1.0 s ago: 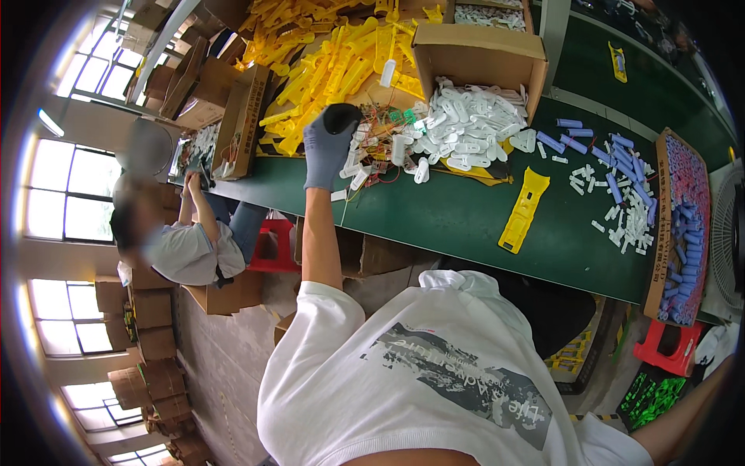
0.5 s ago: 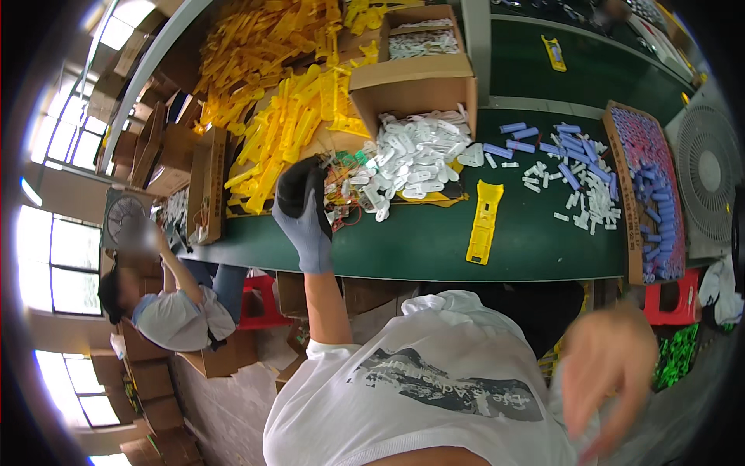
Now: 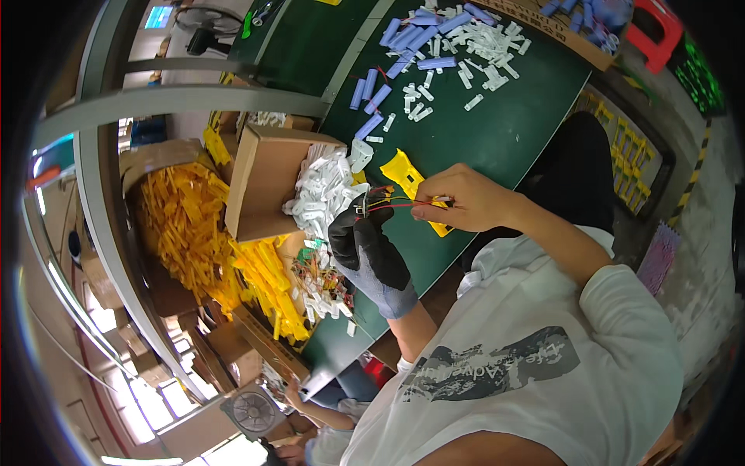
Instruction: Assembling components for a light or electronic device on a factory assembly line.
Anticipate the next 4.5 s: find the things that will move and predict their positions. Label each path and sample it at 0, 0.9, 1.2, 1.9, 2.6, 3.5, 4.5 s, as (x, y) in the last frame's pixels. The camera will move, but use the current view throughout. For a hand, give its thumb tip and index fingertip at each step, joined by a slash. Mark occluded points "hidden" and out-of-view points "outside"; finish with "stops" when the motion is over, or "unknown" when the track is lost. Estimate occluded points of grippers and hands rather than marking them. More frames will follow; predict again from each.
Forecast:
yellow plastic housing: (417, 191) (417, 191) (417, 191) (417, 191) (417, 191) (443, 168) (444, 168)
green circuit board with wires and white module: (375, 200) (377, 198) (414, 192) (438, 208) (448, 212) (447, 153) (464, 156)
left hand: (365, 222)/(364, 215) (377, 214)/(360, 206) (431, 217)/(405, 200) (414, 213)/(418, 210) (422, 227)/(413, 218) (433, 171)/(426, 139) (439, 167)/(442, 145)
right hand: (420, 214)/(420, 205) (447, 227)/(434, 202) (436, 224)/(418, 181) (461, 210)/(449, 200) (466, 211)/(458, 203) (462, 157)/(457, 151) (476, 159)/(473, 150)

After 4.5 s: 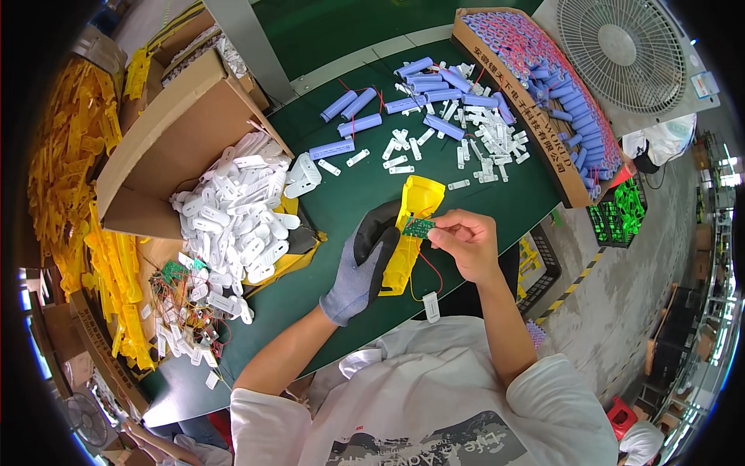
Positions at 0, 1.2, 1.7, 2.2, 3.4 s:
yellow plastic housing: (407, 236) (402, 244) (403, 234) (397, 239) (388, 230)
green circuit board with wires and white module: (419, 227) (410, 231) (406, 217) (395, 221) (374, 214)
left hand: (396, 231)/(402, 206) (398, 241)/(392, 228) (394, 226)/(391, 214) (397, 226)/(386, 201) (384, 211)/(383, 189)
right hand: (431, 235)/(431, 225) (420, 236)/(424, 235) (418, 221)/(420, 228) (416, 228)/(416, 233) (411, 297)/(409, 289)

